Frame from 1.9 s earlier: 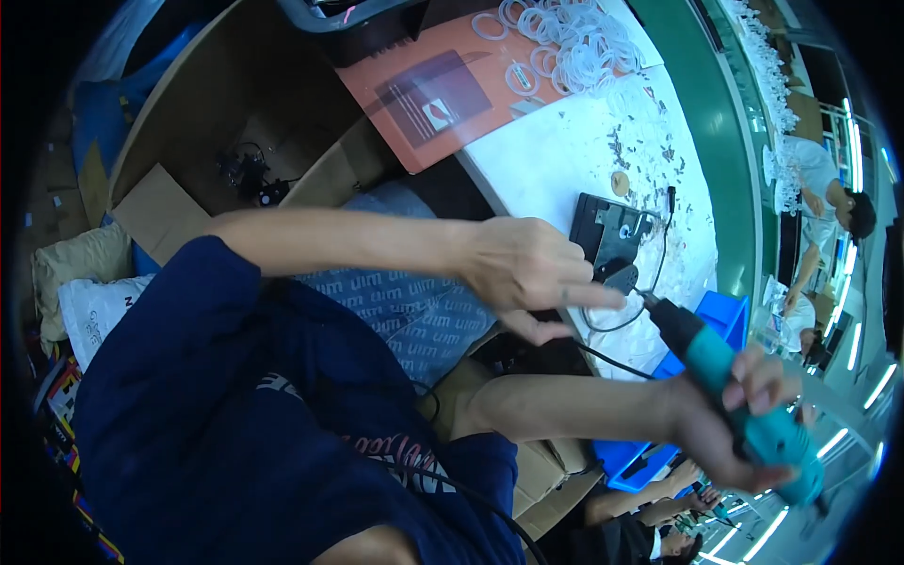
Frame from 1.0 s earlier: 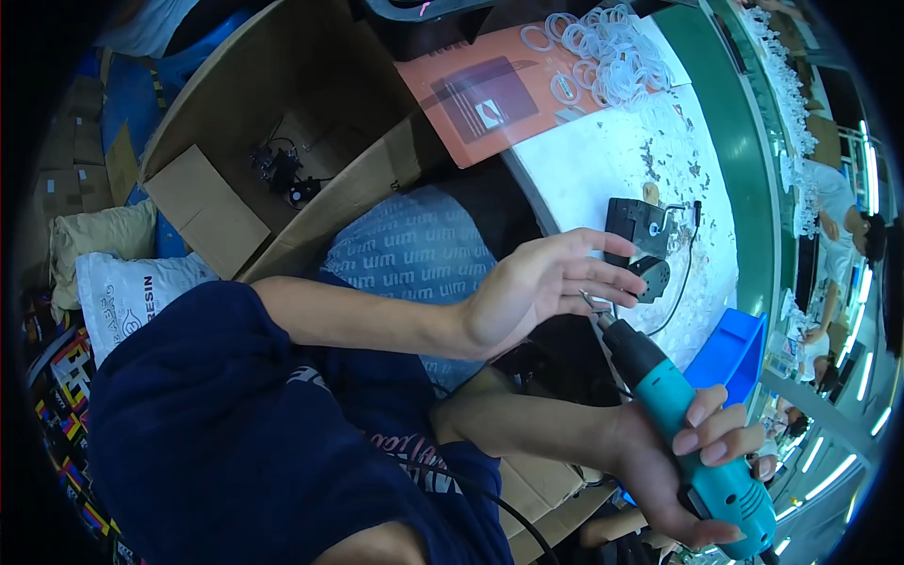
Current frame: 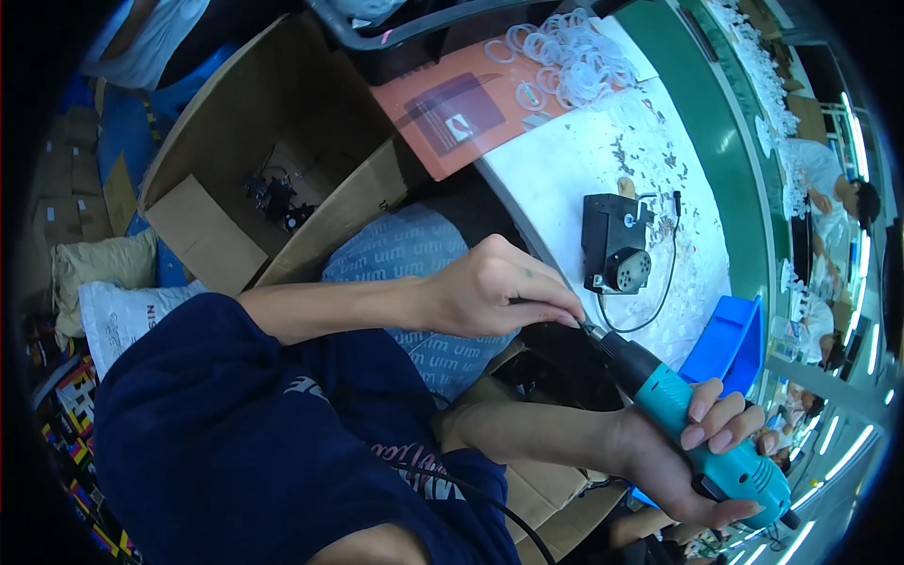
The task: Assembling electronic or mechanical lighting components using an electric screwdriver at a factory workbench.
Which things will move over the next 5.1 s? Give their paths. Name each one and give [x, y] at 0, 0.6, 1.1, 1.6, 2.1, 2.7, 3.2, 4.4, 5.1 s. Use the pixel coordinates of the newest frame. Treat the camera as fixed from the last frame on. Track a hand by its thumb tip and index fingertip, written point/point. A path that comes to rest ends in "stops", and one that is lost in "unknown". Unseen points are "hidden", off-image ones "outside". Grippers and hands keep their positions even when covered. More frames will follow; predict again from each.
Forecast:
teal electric screwdriver: [688, 417] [744, 356] [752, 343] [756, 339] [775, 334] outside [489, 546] [631, 376] [793, 420]
black gearbox module with cable: [616, 244] [628, 254] [628, 251] [628, 250] [628, 256] [649, 535] hidden hidden hidden
left hand: [561, 321]/[576, 311] [586, 279]/[640, 278] [585, 277]/[634, 278] [585, 280]/[636, 278] [591, 277]/[637, 274] [654, 512]/[666, 497] [621, 488]/[629, 478] [311, 230]/[308, 230] [291, 147]/[306, 149]
right hand: [739, 528]/[765, 435] [804, 397]/[802, 344] [804, 358]/[793, 312] [792, 324]/[777, 295] [784, 344]/[778, 304] outside outside [663, 342]/[658, 311] [842, 441]/[842, 429]

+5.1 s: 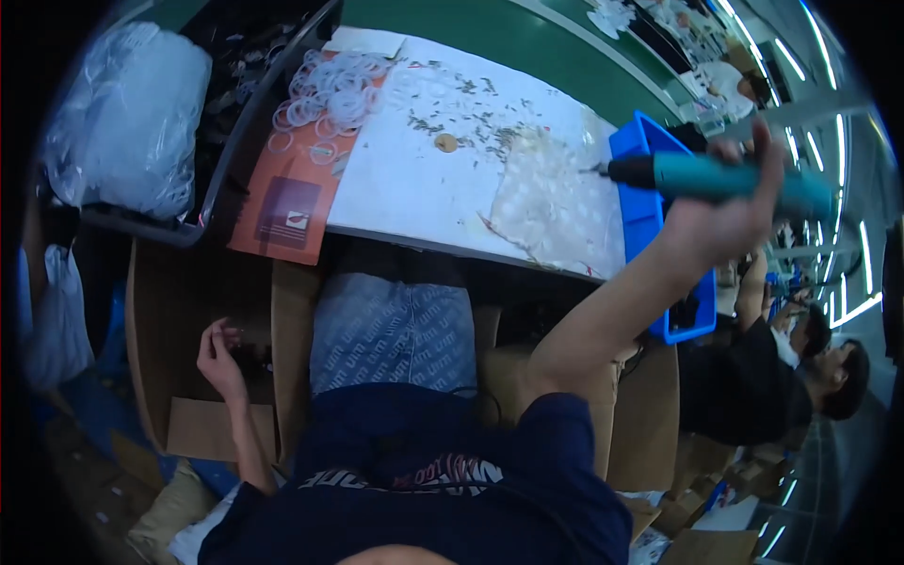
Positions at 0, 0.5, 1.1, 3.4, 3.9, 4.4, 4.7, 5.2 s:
teal electric screwdriver: [713, 179] [690, 189] [643, 190] [658, 196] [644, 211] [636, 201] [633, 196] [629, 166]
pair of black modules with cables: hidden hidden hidden [663, 58] [663, 58] [663, 58] [636, 69] outside
left hand: [214, 328]/[224, 320] [309, 279]/[324, 270] [247, 90]/outside unknown
right hand: [778, 153]/[771, 143] [709, 151]/[710, 163] [655, 149]/[660, 151] [653, 167]/[664, 173] [622, 185]/[643, 189] [609, 171]/[632, 173] [608, 168]/[630, 174] [612, 157]/[643, 156]

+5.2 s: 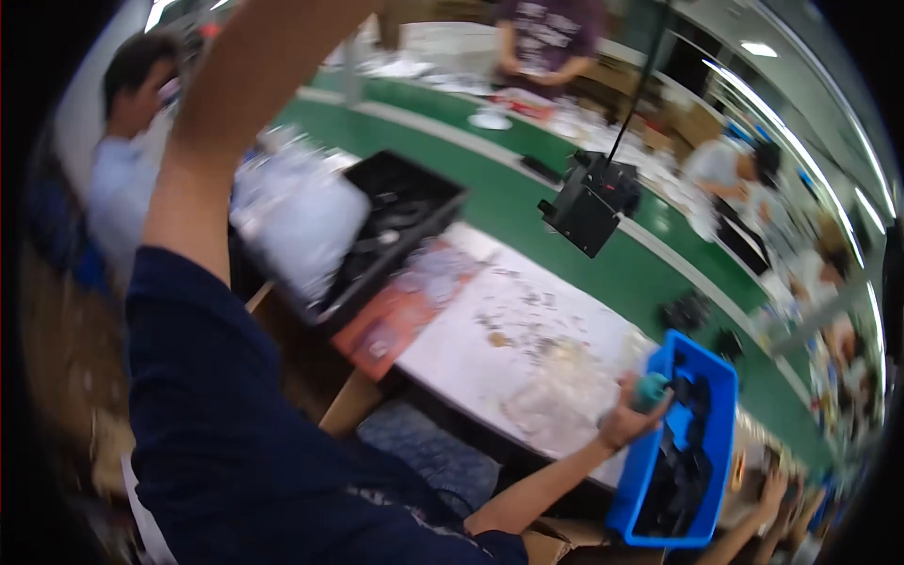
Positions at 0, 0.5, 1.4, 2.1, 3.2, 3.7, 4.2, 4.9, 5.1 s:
teal electric screwdriver: [648, 393] [647, 413] [628, 411] [630, 408] [633, 421] [634, 430] [638, 421] [632, 419] [628, 415]
pair of black modules with cables: [590, 202] [199, 387] [308, 417] stops
black gearbox module with white pulleys and cable: [677, 315] [677, 315] [677, 315] [677, 315] [677, 315] [593, 259] [520, 349] [492, 384] [492, 384]
left hand: outside [185, 259]/[181, 293] [276, 404]/[280, 411] [349, 424]/[347, 415] [362, 429]/[349, 421] [590, 268]/[588, 233] [487, 363]/[493, 326] [421, 329]/[421, 320] [417, 320]/[418, 312]
right hand: [635, 383]/[665, 384] [641, 378]/[650, 381] [613, 391]/[630, 387] [633, 377]/[635, 377] [628, 398]/[640, 398] [622, 409]/[646, 411] [633, 396]/[648, 396] [640, 394]/[651, 394] [632, 391]/[644, 390]

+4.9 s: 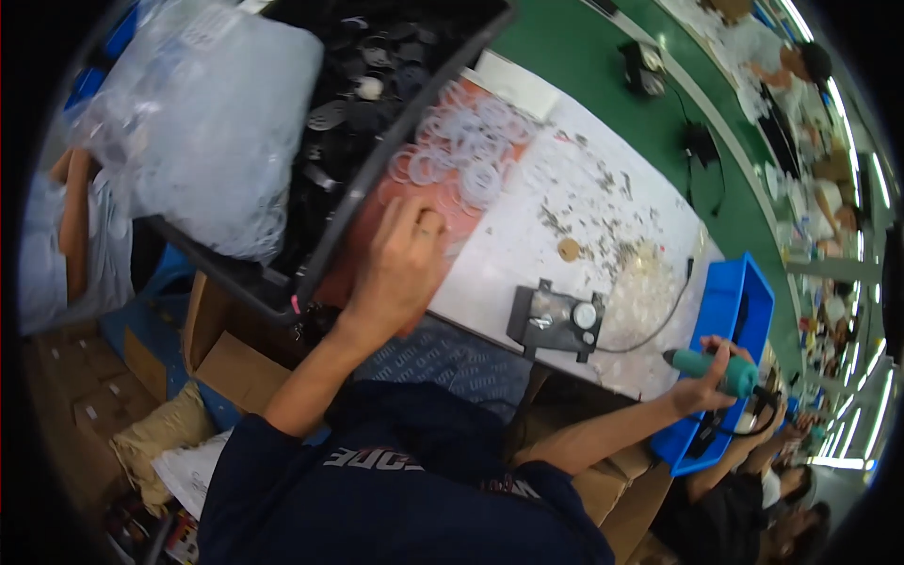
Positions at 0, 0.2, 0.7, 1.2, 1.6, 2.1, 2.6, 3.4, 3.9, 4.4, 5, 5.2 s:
teal electric screwdriver: [713, 370] [712, 368] [720, 392] [696, 409] [584, 339] [568, 360] [598, 420] [701, 401] [700, 412] [703, 414] [708, 419] [710, 421]
translucent white rubber ring: hidden [432, 223] [588, 324] hidden hidden hidden [575, 323] [575, 323] [575, 323] hidden hidden hidden
black perforated plastic cover: hidden hidden hidden hidden hidden hidden hidden hidden [395, 29] [574, 324] [563, 328] [560, 327]
left hand: [440, 239]/[438, 227] [435, 233]/[436, 223] [588, 332]/[601, 322] [586, 303]/[581, 293] [585, 297]/[596, 280] [590, 292]/[635, 241] [584, 292]/[608, 278] [417, 20]/[415, 3] [384, 40]/[383, 28] [563, 353]/[588, 345] [551, 354]/[571, 340] [553, 351]/[570, 335]
right hand: [729, 347]/[735, 344] [723, 342]/[731, 340] [734, 368]/[740, 363] [687, 376]/[702, 376] [561, 338]/[584, 316] [552, 370]/[564, 323] [569, 418]/[582, 375] [718, 383]/[731, 370] [708, 392]/[724, 377] [715, 397]/[733, 384] [707, 408]/[724, 386] [707, 413]/[725, 389]

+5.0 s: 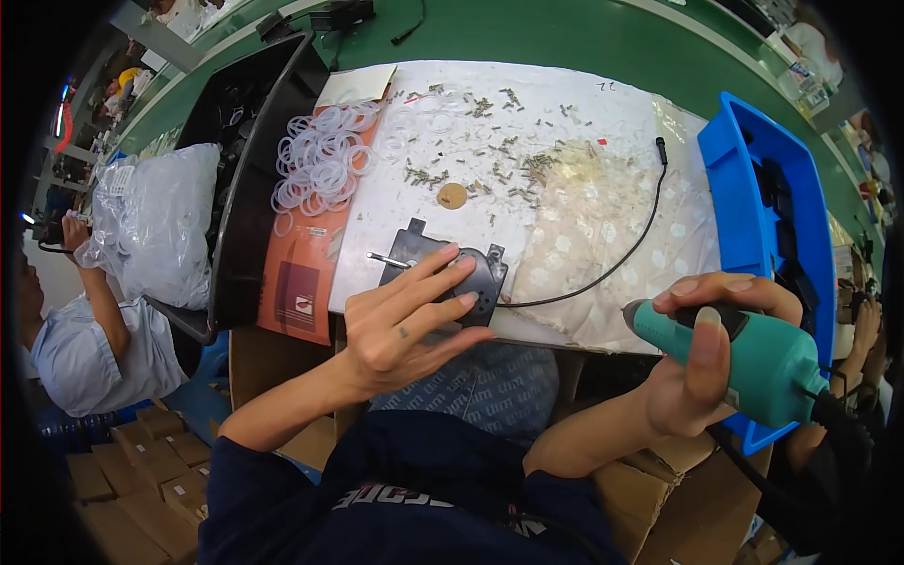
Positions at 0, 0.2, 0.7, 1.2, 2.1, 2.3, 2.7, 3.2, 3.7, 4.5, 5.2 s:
teal electric screwdriver: [727, 353] [728, 356] [724, 351] [719, 345] [617, 101] [623, 127] [617, 134] [620, 139] [674, 157] [578, 305] [467, 326]
left hand: [471, 323]/[465, 295] [469, 319]/[456, 289] [465, 319]/[461, 291] [461, 322]/[476, 298] [455, 154]/[451, 139] [455, 157]/[453, 129] [461, 164]/[461, 122] [464, 164]/[468, 127] [484, 157]/[478, 145] [488, 140]/[480, 132] [525, 186]/[517, 188]

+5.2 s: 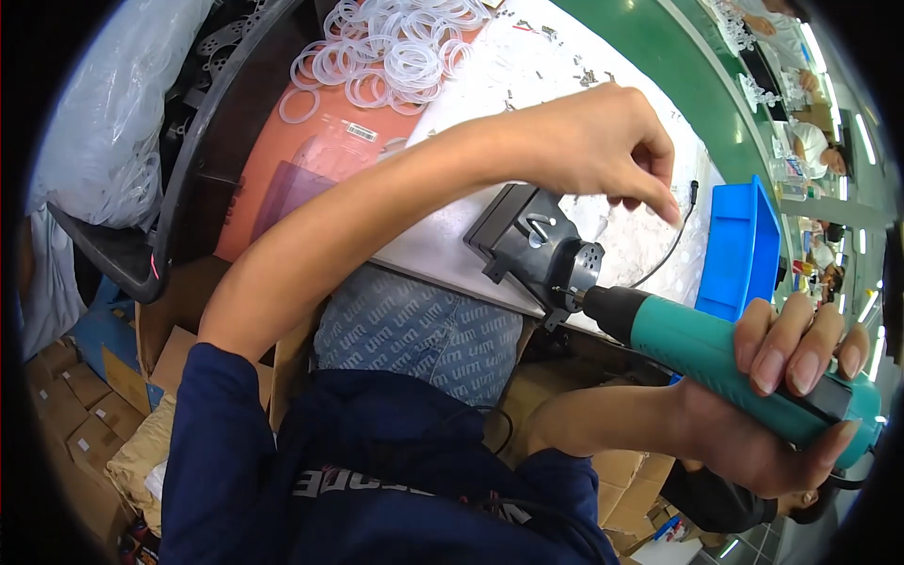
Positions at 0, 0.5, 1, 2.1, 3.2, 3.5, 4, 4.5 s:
teal electric screwdriver: [727, 360] [719, 366] [714, 366] [773, 352] [812, 351] [802, 340] [790, 322] [794, 305]
black gearbox module with white pulleys and cable: [531, 251] [530, 258] [535, 264] [535, 264] [549, 267] stops
left hand: [666, 206]/[647, 197] [653, 268]/[614, 252] [654, 252]/[636, 236] [635, 253]/[686, 217] [502, 306]/[583, 291] [502, 305]/[583, 289] [504, 303]/[581, 290] [513, 299]/[585, 283]
right hand: [826, 478]/[849, 366] [829, 451]/[836, 359] [814, 463]/[828, 387] [847, 445]/[855, 386] [824, 341]/[813, 306] [814, 311]/[807, 286] [785, 265]/[791, 267] [801, 299]/[793, 263]

